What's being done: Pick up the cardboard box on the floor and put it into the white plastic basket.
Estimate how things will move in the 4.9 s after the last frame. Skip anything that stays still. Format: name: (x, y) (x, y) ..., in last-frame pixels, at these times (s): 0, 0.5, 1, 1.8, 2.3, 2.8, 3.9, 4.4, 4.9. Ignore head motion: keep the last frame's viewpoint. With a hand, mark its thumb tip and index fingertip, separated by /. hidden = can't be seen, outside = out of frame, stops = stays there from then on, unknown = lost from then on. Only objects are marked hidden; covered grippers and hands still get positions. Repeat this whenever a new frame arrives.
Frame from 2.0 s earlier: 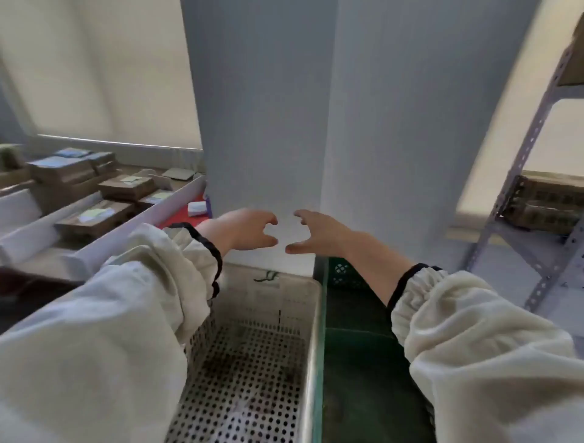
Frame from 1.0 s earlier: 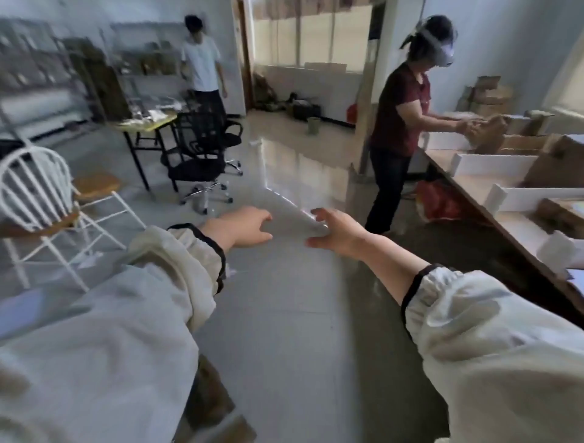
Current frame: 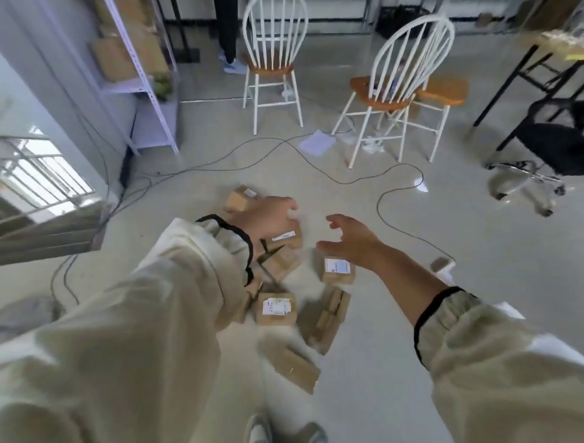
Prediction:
cardboard box with label marked 7786: (276, 309) (276, 309) (279, 311) (280, 326) (281, 325) (305, 278) outside hidden hidden
left hand: (300, 221)/(295, 208) (279, 298)/(277, 288) (275, 303)/(274, 290) (271, 318)/(268, 321) (268, 316)/(269, 321) (288, 268)/(287, 273) (561, 159)/(532, 179) unknown
right hand: (315, 244)/(326, 216) (291, 301)/(298, 288) (291, 321)/(292, 315) (294, 314)/(293, 318) (292, 318)/(289, 323) (321, 273)/(314, 277) outside unknown

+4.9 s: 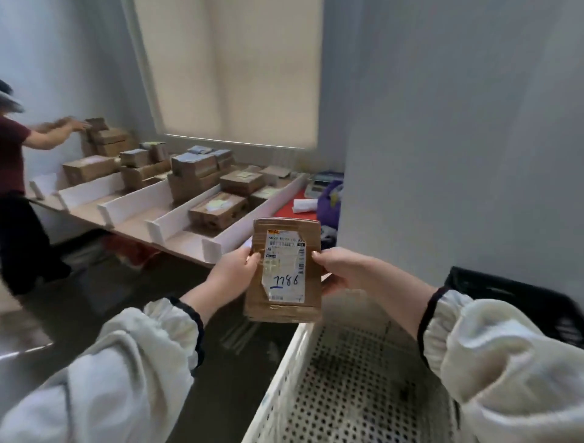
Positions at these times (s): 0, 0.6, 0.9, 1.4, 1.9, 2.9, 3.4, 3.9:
cardboard box with label marked 7786: (285, 269) (369, 317) (375, 370) (358, 414) (359, 410) (337, 349) stops
left hand: (260, 251)/(263, 256) (353, 281)/(349, 291) (363, 329)/(356, 330) (350, 386)/(344, 379) (355, 393)/(343, 403) (334, 348)/(331, 365) (353, 346)/(344, 341) (303, 300)/(303, 288)
right hand: (311, 253)/(304, 268) (397, 303)/(389, 314) (398, 352)/(394, 363) (380, 396)/(371, 404) (374, 387)/(384, 377) (353, 335)/(359, 324) (363, 320)/(364, 311) (316, 290)/(315, 282)

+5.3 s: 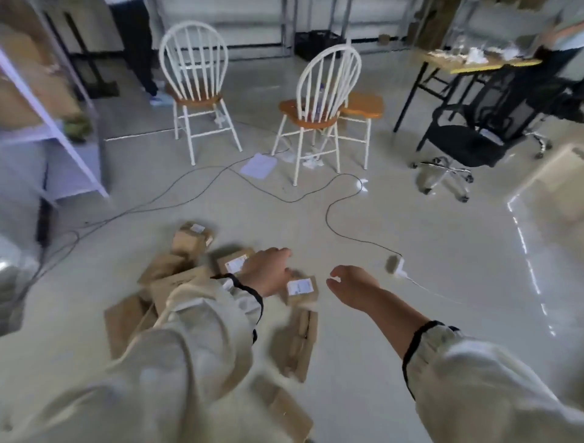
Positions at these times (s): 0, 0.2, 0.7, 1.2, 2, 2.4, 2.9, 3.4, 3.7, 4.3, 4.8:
cardboard box with large printed label: (298, 356) (298, 356) (298, 356) (294, 361) (280, 357) (272, 357) (269, 359) (265, 355) (263, 357) (259, 358) (262, 350)
left hand: (288, 266)/(288, 258) (258, 293)/(258, 282) (287, 345)/(286, 336) (291, 355)/(289, 350) (268, 347)/(270, 347) (257, 352)/(257, 352) (257, 367)/(253, 354) (243, 350)/(243, 349) (248, 362)/(243, 363) (248, 351)/(249, 352) (254, 347)/(257, 351)
right hand: (332, 277)/(332, 275) (297, 293)/(296, 294) (309, 344)/(310, 343) (307, 352)/(310, 361) (292, 357)/(293, 357) (285, 355)/(285, 356) (281, 339)/(283, 343) (280, 344)/(283, 347) (278, 340)/(277, 341) (273, 349)/(275, 346) (274, 340)/(270, 340)

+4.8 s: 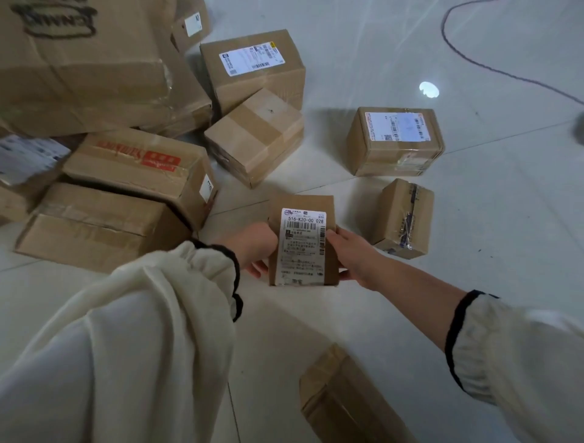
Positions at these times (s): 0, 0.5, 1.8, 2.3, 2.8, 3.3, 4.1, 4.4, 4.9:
left hand: (274, 240)/(280, 250) outside unknown
right hand: (328, 231)/(316, 230) outside unknown

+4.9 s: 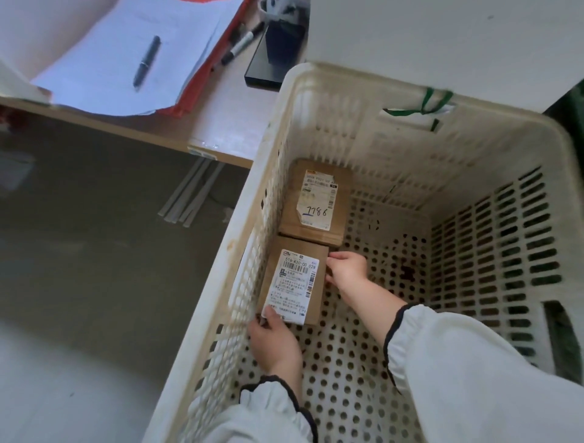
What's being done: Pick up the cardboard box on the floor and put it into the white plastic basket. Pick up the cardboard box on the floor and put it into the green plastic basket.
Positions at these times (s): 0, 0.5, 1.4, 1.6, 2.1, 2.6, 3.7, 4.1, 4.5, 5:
left hand: (262, 308)/(262, 317) (308, 363)/(308, 371) unknown
right hand: (327, 260)/(328, 257) (360, 292)/(350, 281) unknown

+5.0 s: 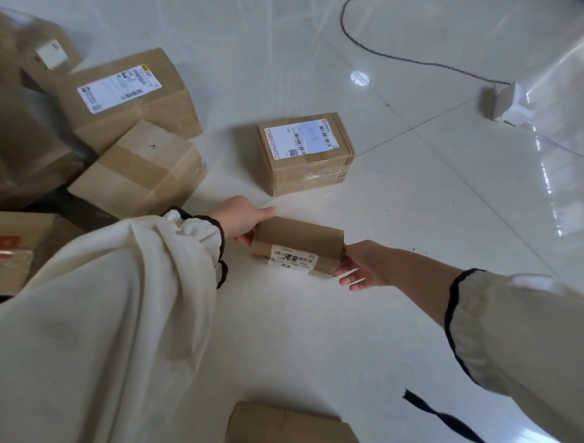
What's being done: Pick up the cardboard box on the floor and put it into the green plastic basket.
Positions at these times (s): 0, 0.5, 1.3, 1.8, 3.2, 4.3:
small cardboard box with black tape and bold characters: (297, 247) (301, 245) (297, 243) (333, 200) hidden hidden
left hand: (275, 209)/(259, 231) (258, 260)/(261, 247) (269, 222)/(262, 236) (297, 174)/(289, 190) unknown
right hand: (338, 248)/(333, 269) (322, 257)/(331, 248) (334, 236)/(336, 253) (390, 194)/(374, 201) unknown

